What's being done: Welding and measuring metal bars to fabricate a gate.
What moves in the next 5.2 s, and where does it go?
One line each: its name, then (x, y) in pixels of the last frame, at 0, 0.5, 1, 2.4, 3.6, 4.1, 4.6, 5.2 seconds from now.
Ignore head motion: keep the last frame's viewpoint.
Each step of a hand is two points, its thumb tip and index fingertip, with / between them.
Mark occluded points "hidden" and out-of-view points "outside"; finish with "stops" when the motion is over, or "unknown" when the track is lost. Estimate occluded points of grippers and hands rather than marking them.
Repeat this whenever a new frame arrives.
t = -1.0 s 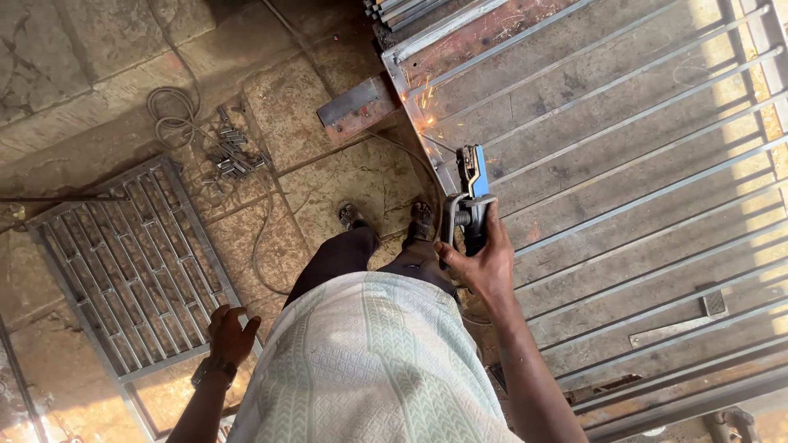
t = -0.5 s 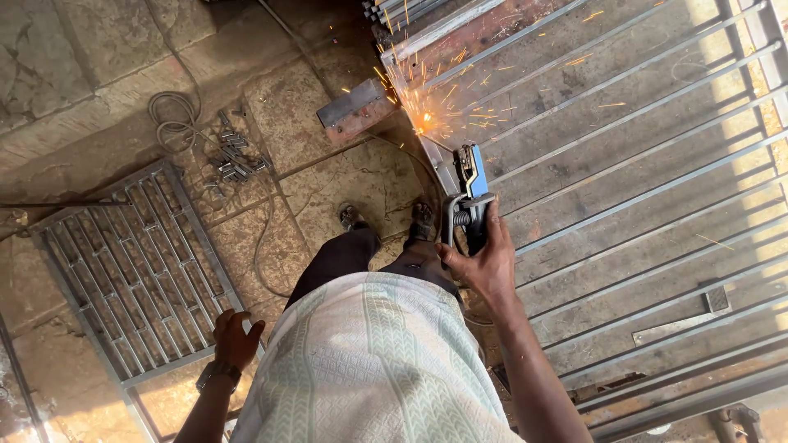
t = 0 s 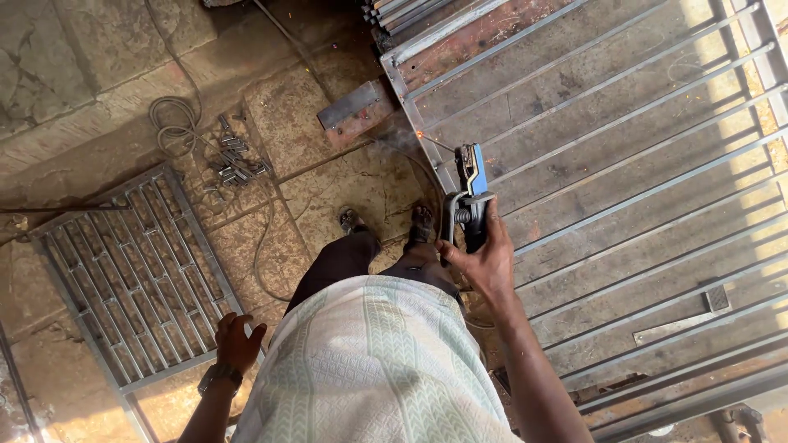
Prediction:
blue and black welding electrode holder: (469, 197) (474, 196) (471, 197) (478, 227) (484, 223) (480, 223) (493, 247) (481, 253)
left hand: (264, 326)/(251, 318) (266, 330)/(253, 320) (266, 330)/(253, 320) (270, 308)/(261, 299) (270, 307)/(261, 300) (270, 305)/(261, 298) (269, 301)/(262, 291) (272, 291)/(263, 282)
right hand: (436, 246)/(498, 197) (438, 241)/(496, 198) (438, 241)/(491, 195) (447, 272)/(502, 230) (457, 267)/(505, 228) (452, 270)/(506, 224) (463, 289)/(510, 250) (448, 298)/(501, 257)

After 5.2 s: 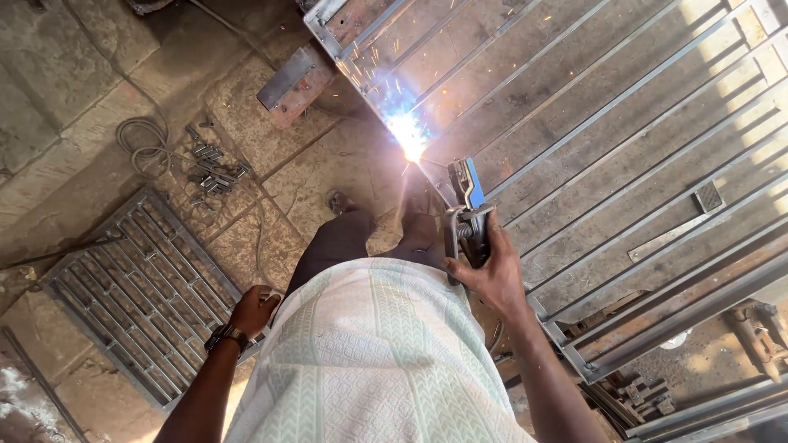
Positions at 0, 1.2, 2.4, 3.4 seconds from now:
blue and black welding electrode holder: (469, 212) (489, 227) (529, 261) (506, 269)
left hand: (278, 296)/(269, 290) (271, 281)/(268, 273) (257, 286)/(251, 279) (258, 280)/(252, 273)
right hand: (445, 262)/(491, 211) (459, 281)/(514, 230) (497, 298)/(549, 266) (468, 311)/(532, 269)

